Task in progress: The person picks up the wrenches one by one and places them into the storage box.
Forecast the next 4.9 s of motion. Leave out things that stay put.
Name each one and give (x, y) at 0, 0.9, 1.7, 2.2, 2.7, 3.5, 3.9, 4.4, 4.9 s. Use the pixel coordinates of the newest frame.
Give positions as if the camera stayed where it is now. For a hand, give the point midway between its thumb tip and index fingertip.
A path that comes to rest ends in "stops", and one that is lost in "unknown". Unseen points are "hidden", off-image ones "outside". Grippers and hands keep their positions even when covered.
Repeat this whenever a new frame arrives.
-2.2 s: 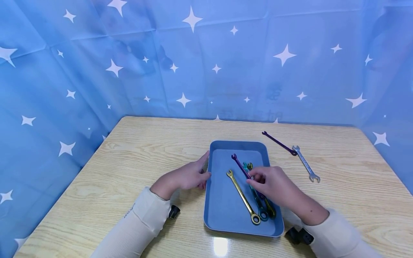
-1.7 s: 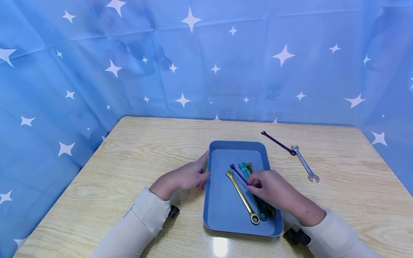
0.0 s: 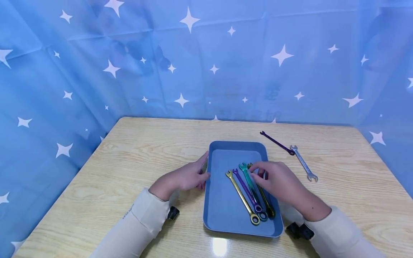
silver open-end wrench: (303, 163) (303, 163) (303, 163) (303, 164) (298, 167) (297, 169) (299, 169) (304, 169) (298, 165)
right hand: (256, 175) (274, 161) (301, 156) (304, 160) (303, 172) (303, 175) (303, 174) (306, 174) (304, 167)

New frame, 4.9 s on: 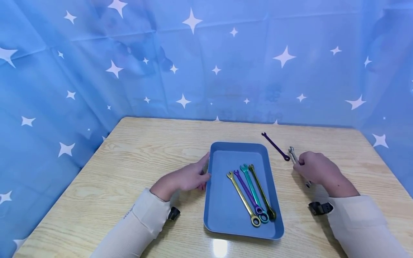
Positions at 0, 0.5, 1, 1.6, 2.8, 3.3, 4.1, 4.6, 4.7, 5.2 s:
silver open-end wrench: (299, 167) (291, 160) (278, 158) (260, 167) (239, 192) (235, 197) (237, 204) (236, 205) (235, 205) (232, 206)
right hand: (305, 169) (297, 163) (283, 161) (263, 169) (242, 193) (239, 196) (240, 204) stops

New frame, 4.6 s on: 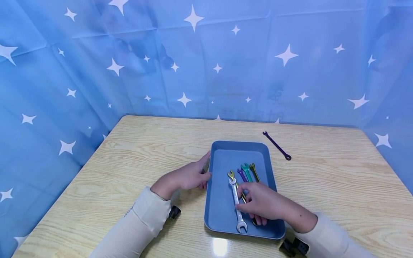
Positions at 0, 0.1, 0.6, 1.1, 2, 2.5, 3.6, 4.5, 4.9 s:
dark purple ratchet wrench: (277, 145) (277, 145) (277, 145) (277, 145) (277, 145) (277, 146) (277, 153) stops
right hand: (241, 205) (241, 205) (241, 204) (251, 186) (280, 152) (283, 147) (283, 161) stops

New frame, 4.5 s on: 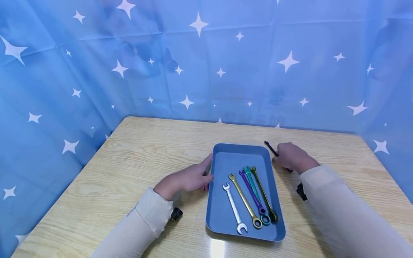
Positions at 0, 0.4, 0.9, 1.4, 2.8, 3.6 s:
dark purple ratchet wrench: (278, 156) (280, 158) (281, 158) (282, 151) (248, 181) (248, 192)
right hand: (282, 162) (285, 163) (286, 163) (287, 155) (251, 183) (249, 192)

